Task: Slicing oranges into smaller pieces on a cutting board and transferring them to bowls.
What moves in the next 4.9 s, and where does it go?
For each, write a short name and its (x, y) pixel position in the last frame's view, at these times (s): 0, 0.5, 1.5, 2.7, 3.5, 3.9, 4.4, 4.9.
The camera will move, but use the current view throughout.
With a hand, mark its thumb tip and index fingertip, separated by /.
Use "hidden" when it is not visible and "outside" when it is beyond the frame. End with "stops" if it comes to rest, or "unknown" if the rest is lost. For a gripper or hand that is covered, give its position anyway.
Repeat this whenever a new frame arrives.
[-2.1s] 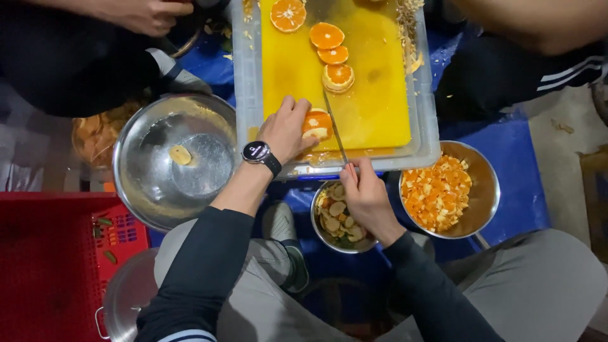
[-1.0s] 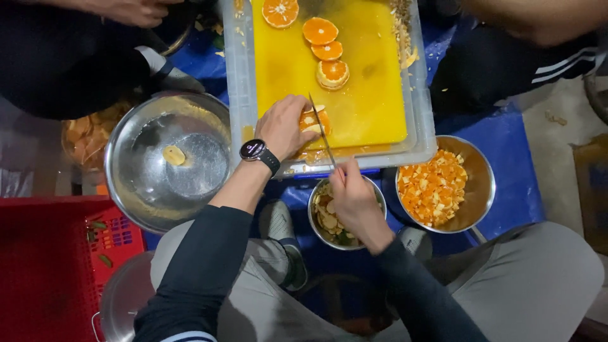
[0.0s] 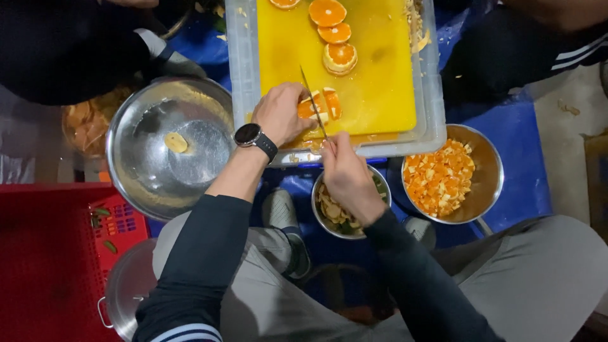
knife with pink handle: (323, 129) (334, 137) (322, 143) (376, 158) (359, 163) (472, 225) (493, 241) (491, 212)
orange slice with thick white pith: (318, 106) (317, 108) (324, 105) (335, 106) (334, 80) (478, 135) hidden hidden
left hand: (308, 125)/(303, 101) (305, 129)/(299, 101) (300, 124)/(297, 111) (343, 108)/(332, 87) (345, 76)/(335, 64) (490, 136)/(483, 120) (442, 159)/(443, 156) (363, 85)/(357, 63)
right hand: (319, 150)/(325, 146) (337, 161)/(339, 156) (322, 160)/(327, 156) (377, 174)/(375, 170) (370, 159)/(356, 158) (478, 221)/(468, 215) (494, 243)/(488, 248) (492, 230)/(482, 222)

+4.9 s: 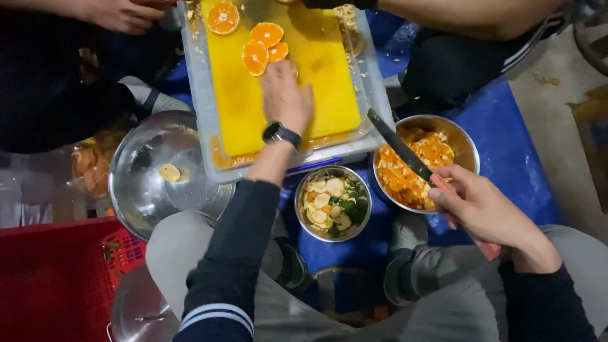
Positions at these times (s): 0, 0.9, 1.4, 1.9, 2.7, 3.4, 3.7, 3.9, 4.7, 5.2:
knife with pink handle: (429, 178) (435, 194) (456, 141) (319, 136) (279, 133) (341, 154) (322, 145) (312, 137) (294, 127) (305, 141)
orange slice with pale rim: (274, 64) (265, 67) (274, 114) (273, 114) (268, 112) (269, 114) (277, 111) (277, 110) (277, 109) (282, 107)
left hand: (304, 86)/(292, 68) (279, 69)/(250, 56) (270, 116)/(262, 105) (272, 118)/(258, 109) (265, 121)/(257, 113) (262, 125)/(277, 102) (279, 130)/(270, 102) (285, 127)/(269, 105) (286, 125)/(274, 104) (282, 127)/(271, 107)
right hand: (432, 194)/(425, 189) (437, 200)/(440, 211) (467, 151)/(458, 146) (321, 150)/(319, 144) (282, 145)/(286, 145) (347, 162)/(345, 165) (325, 158)/(326, 155) (316, 156)/(316, 148) (295, 141)/(301, 146) (308, 158)/(314, 159)

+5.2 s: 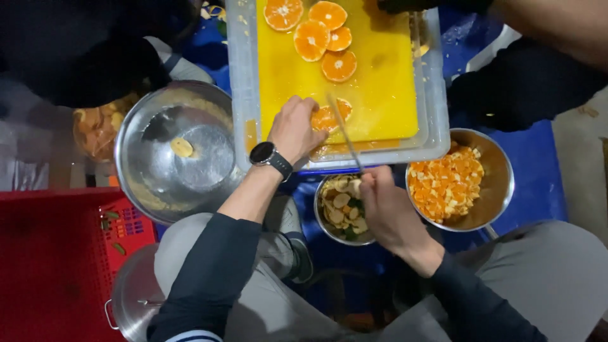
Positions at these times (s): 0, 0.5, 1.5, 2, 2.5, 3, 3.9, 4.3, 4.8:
knife with pink handle: (357, 161) (336, 154) (418, 163) (395, 170) (377, 167) (348, 164) (333, 163) (334, 160) (385, 192)
orange slice with pale rim: (331, 115) (329, 114) (360, 108) stops
thin round orange slice: (338, 65) (338, 65) (340, 68) (328, 94) (316, 119) (315, 119) (315, 117) (314, 116) (324, 121)
left hand: (323, 135)/(314, 111) (320, 133)/(312, 114) (343, 85)/(339, 63) (319, 66)/(322, 60) (307, 104)/(310, 97) (304, 109)/(305, 105) (297, 107)/(300, 113) (291, 106)/(298, 115) (305, 129)/(326, 98)
right hand: (360, 182)/(361, 182) (338, 170)/(341, 170) (423, 174)/(414, 179) (399, 194)/(397, 190) (386, 186)/(380, 184) (352, 184)/(350, 183) (338, 185)/(338, 180) (336, 179)/(340, 172) (393, 206)/(390, 213)

